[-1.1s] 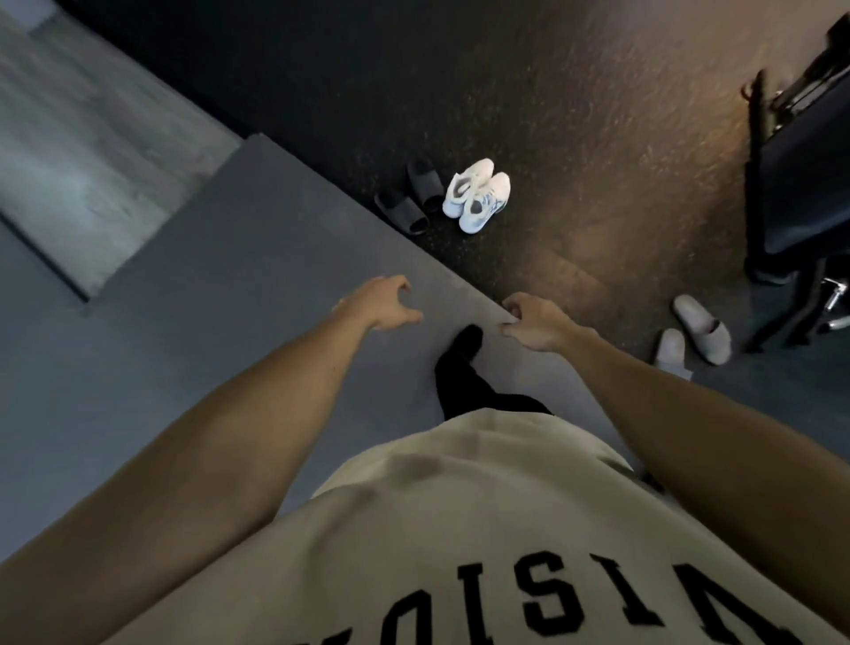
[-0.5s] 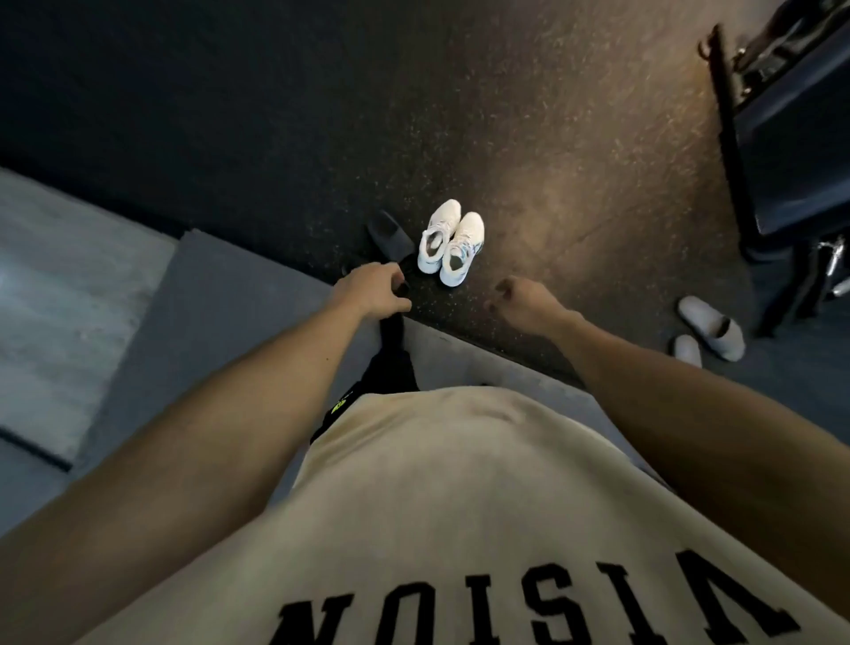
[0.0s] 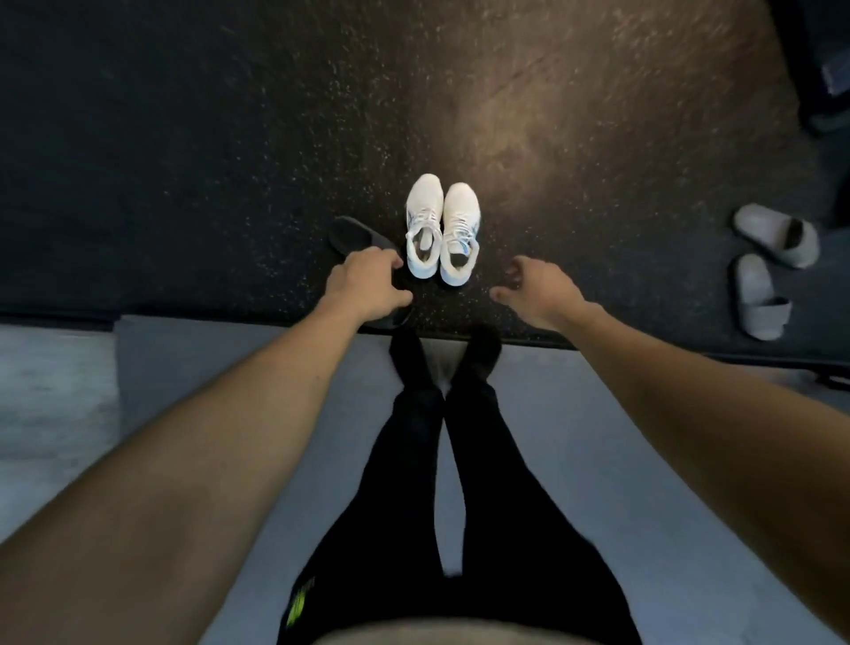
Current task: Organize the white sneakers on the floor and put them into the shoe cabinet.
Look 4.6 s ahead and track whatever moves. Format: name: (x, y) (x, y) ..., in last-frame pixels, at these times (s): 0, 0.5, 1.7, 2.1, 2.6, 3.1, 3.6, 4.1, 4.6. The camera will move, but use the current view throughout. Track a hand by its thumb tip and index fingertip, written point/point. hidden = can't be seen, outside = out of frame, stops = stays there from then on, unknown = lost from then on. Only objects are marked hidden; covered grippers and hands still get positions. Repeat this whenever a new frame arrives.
white sneaker with blue stripes: (424, 225) (424, 222) (451, 156) (536, 118) (807, 313) outside outside outside outside
white sneaker with blue stripes: (460, 234) (459, 230) (550, 195) (643, 192) (829, 464) outside outside outside outside
left hand: (413, 290)/(398, 256) (429, 275)/(425, 255) (452, 301)/(456, 272) (517, 295)/(532, 261) (671, 491)/(710, 460) outside outside outside outside
right hand: (485, 286)/(505, 268) (446, 280)/(455, 264) (527, 333)/(524, 307) (595, 356)/(600, 321) (687, 583)/(719, 602) outside outside outside outside

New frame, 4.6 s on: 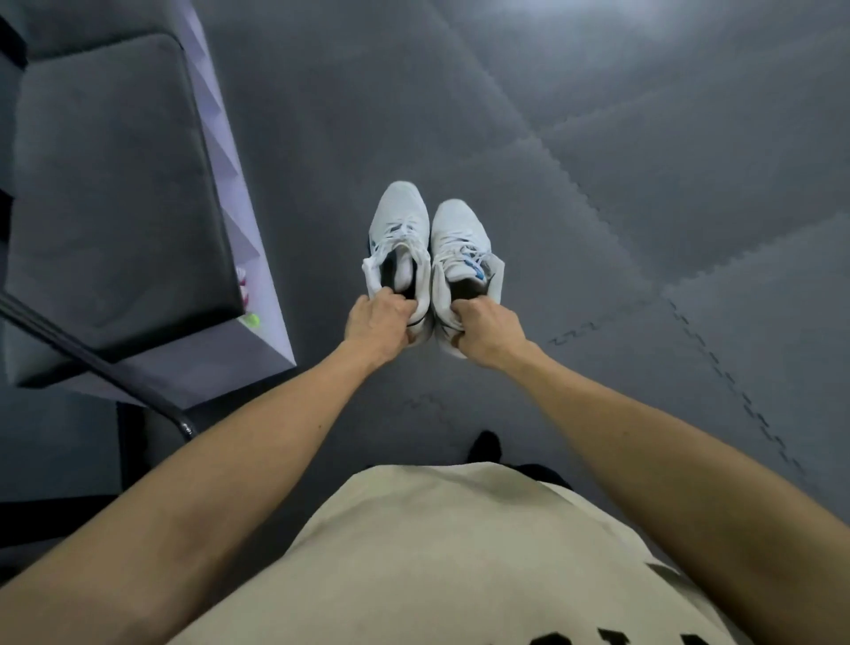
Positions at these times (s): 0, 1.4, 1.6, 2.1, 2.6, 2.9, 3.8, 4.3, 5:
white sneaker with blue stripes: (398, 253) outside outside outside outside outside (230, 41) (203, 96) (181, 118)
white sneaker with blue stripes: (464, 267) outside outside outside outside outside (225, 18) (202, 80) (183, 107)
left hand: (409, 320)/(407, 308) outside outside outside outside outside (256, 39)/(252, 43) (228, 99)/(222, 102) (201, 122)/(188, 121)
right hand: (460, 328)/(464, 321) outside outside outside outside outside (248, 23)/(246, 20) (223, 85)/(219, 87) (201, 115)/(190, 115)

